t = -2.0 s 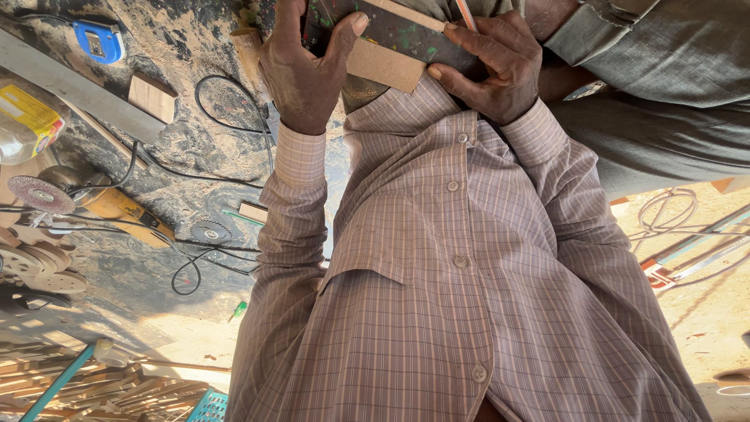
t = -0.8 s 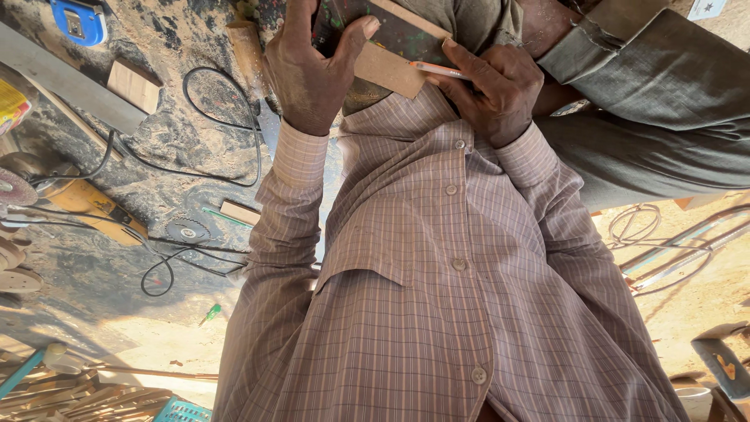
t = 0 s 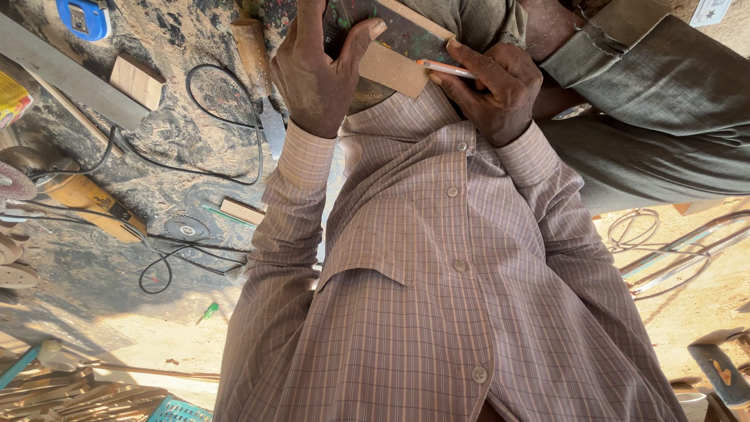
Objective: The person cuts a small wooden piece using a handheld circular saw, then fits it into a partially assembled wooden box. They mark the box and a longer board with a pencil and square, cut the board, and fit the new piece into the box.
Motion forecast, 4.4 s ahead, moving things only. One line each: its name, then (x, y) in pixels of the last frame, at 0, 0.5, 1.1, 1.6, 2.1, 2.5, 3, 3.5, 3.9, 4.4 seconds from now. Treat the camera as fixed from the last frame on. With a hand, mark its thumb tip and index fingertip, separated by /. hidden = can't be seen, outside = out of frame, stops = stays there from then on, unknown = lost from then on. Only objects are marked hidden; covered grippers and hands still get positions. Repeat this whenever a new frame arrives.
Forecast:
paint-spattered metal try square: (401, 34) (406, 39) (410, 40) (409, 40) (408, 40) (396, 36) (398, 35) (404, 39) (389, 63) outside
orange pencil: (449, 69) (465, 56) (486, 64) (467, 56) (475, 57) (399, 12) (438, 35) (449, 17) outside (447, 8)
small square MDF piece: (396, 61) (399, 64) (399, 65) (398, 66) (399, 65) (397, 64) (399, 64) (397, 64) (399, 41) (391, 50)
left hand: (380, 25)/outside (378, 22)/outside (379, 23)/outside (377, 22)/(341, 1) (377, 21)/(341, 8) (380, 24)/(334, 8) (379, 25)/(338, 10) (375, 24)/(341, 12) (339, 48)/(316, 35) (162, 34)/(182, 48)
right hand: (433, 83)/(456, 45) (476, 71)/(480, 41) (491, 75)/(505, 66) (475, 67)/(487, 58) (485, 68)/(495, 60) (423, 31)/(432, 19) (457, 50)/(468, 43) (458, 33)/(470, 16) (497, 26)/(492, 23) (455, 38)/(473, 25)

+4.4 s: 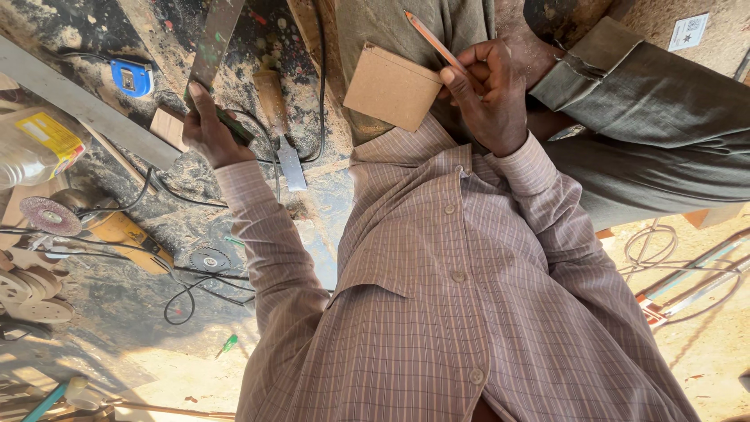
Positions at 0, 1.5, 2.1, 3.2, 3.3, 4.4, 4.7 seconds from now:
paint-spattered metal try square: (211, 53) (231, 27) stops
orange pencil: (439, 49) (515, 22) (533, 65) (562, 37) (554, 37) (545, 44) (544, 42)
small square MDF piece: (393, 88) (385, 92) (398, 131) (392, 118) (391, 114) (398, 48) (404, 32)
left hand: (194, 88)/(211, 99) (390, 45)/outside (395, 51)/outside (380, 39)/outside (380, 39)/outside (385, 4)/outside outside
right hand: (449, 74)/(465, 62) (524, 75)/(519, 52) (526, 79)/(529, 46) (561, 34)/(537, 49) (551, 37)/(528, 53) (528, 43)/(513, 41) (524, 48)/(514, 41)

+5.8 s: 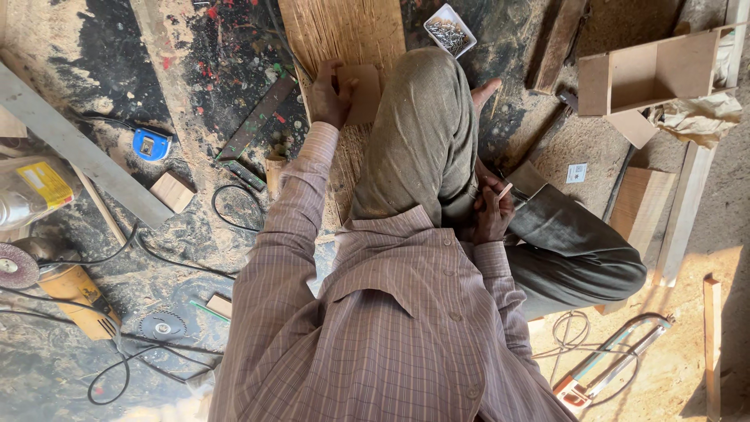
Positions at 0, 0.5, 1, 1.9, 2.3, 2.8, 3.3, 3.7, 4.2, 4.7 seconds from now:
orange pencil: (504, 192) (493, 192) (484, 189) (493, 184) (512, 188) (521, 196) (587, 128) (586, 141) (586, 157) (618, 154)
long MDF board: hidden outside outside (357, 93) (370, 116) (390, 142) (398, 159) (393, 161) (398, 163) (388, 167)
partially assembled MDF box: (650, 74) (650, 74) (650, 74) (650, 74) (650, 74) (650, 74) (650, 74) (635, 97) (592, 123) (636, 120)
left hand: (356, 77)/(340, 59) outside (314, 54)/outside (439, 162)/(436, 145) (413, 187)/(440, 144) (425, 168)/(458, 115) (425, 184)/(438, 118) (425, 183)/(436, 120) (427, 181)/(439, 124) (418, 182)/(429, 123)
right hand: (489, 188)/(487, 180) (478, 185)/(474, 181) (471, 183)/(466, 178) (487, 174)/(466, 180) (506, 174)/(488, 187) (507, 178)/(505, 166) (594, 102)/(586, 101) (575, 102)/(577, 97) (555, 152)/(567, 129) (604, 133)/(621, 115)

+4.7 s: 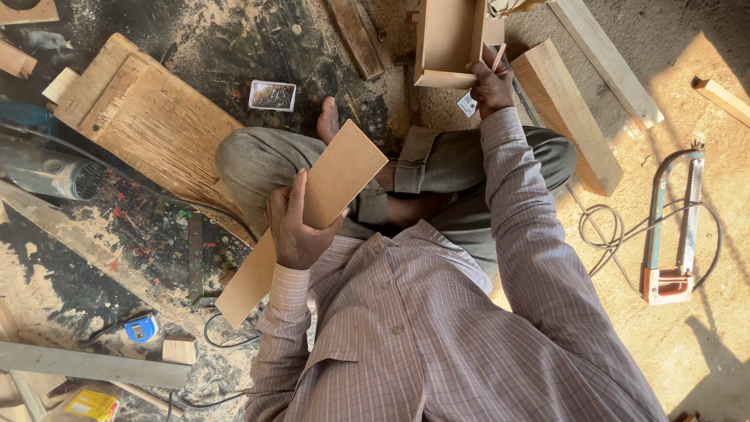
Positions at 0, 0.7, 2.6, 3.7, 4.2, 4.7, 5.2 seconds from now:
orange pencil: (498, 59) (500, 50) hidden (435, 191) (436, 205) stops
long MDF board: (302, 223) (305, 221) (317, 233) (250, 269) (274, 261) (279, 259) (282, 259)
partially assembled MDF box: (451, 39) (452, 33) outside hidden hidden hidden hidden
left hand: (341, 213)/(302, 169) (350, 209)/(309, 169) (368, 208)/(326, 172) (351, 297)/(344, 231) (363, 288)/(356, 225) (368, 286)/(361, 220) (372, 284)/(363, 221)

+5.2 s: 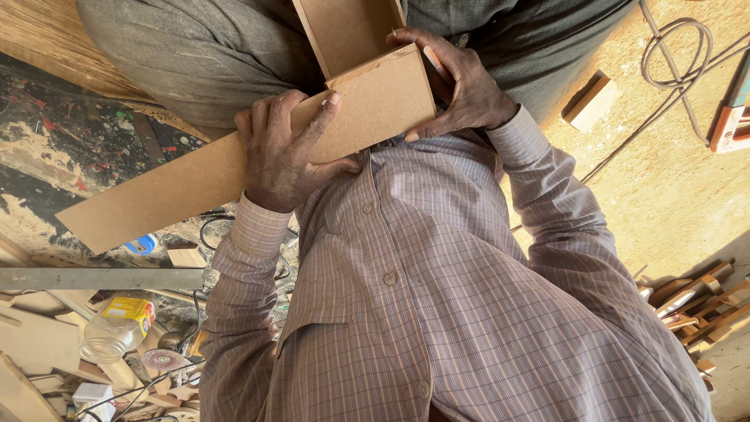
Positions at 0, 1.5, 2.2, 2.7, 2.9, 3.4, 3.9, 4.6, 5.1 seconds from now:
orange pencil: (435, 60) (468, 66) (417, 74) (417, 73) (417, 73) (417, 73) (418, 74) (418, 74) (438, 40)
left hand: (363, 173)/(335, 95) (363, 152)/(359, 90) (369, 151)/(365, 91) (371, 150)/(367, 90) (371, 150)/(367, 90) (371, 150)/(367, 91) (371, 152)/(368, 90) (371, 150)/(367, 92) (377, 164)/(368, 106)
right hand: (412, 144)/(401, 33) (498, 48)/(447, 59) (386, 83)/(388, 67) (386, 81)/(387, 65) (386, 82)/(387, 68) (385, 82)/(386, 68) (386, 83)/(386, 69) (390, 81)/(390, 69) (417, 42)/(410, 18)

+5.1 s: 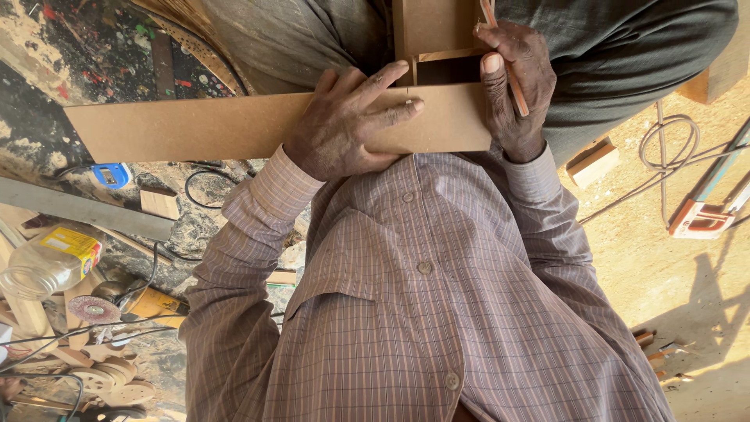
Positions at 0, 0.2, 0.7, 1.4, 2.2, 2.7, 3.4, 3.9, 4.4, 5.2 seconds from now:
paint-spattered metal try square: (164, 66) (164, 66) (164, 66) (194, 84) (267, 89) (306, 26) (315, 25) (327, 20) stops
orange pencil: (505, 61) (504, 62) (510, 66) (528, 32) outside outside outside outside stops
long MDF board: (281, 125) (274, 140) (341, 141) (348, 131) (333, 65) (273, 71) (270, 86) stops
left hand: (400, 161)/(413, 103) (393, 165)/(401, 114) (399, 138)/(394, 93) (218, 116)/(182, 139) (224, 73)/(181, 50) outside (345, 46)/outside (349, 60)/outside stops
right hand: (488, 56)/(484, 32) (481, 69)/(479, 39) (473, 71)/(487, 53) (489, 40)/(505, 20) outside outside outside outside outside outside

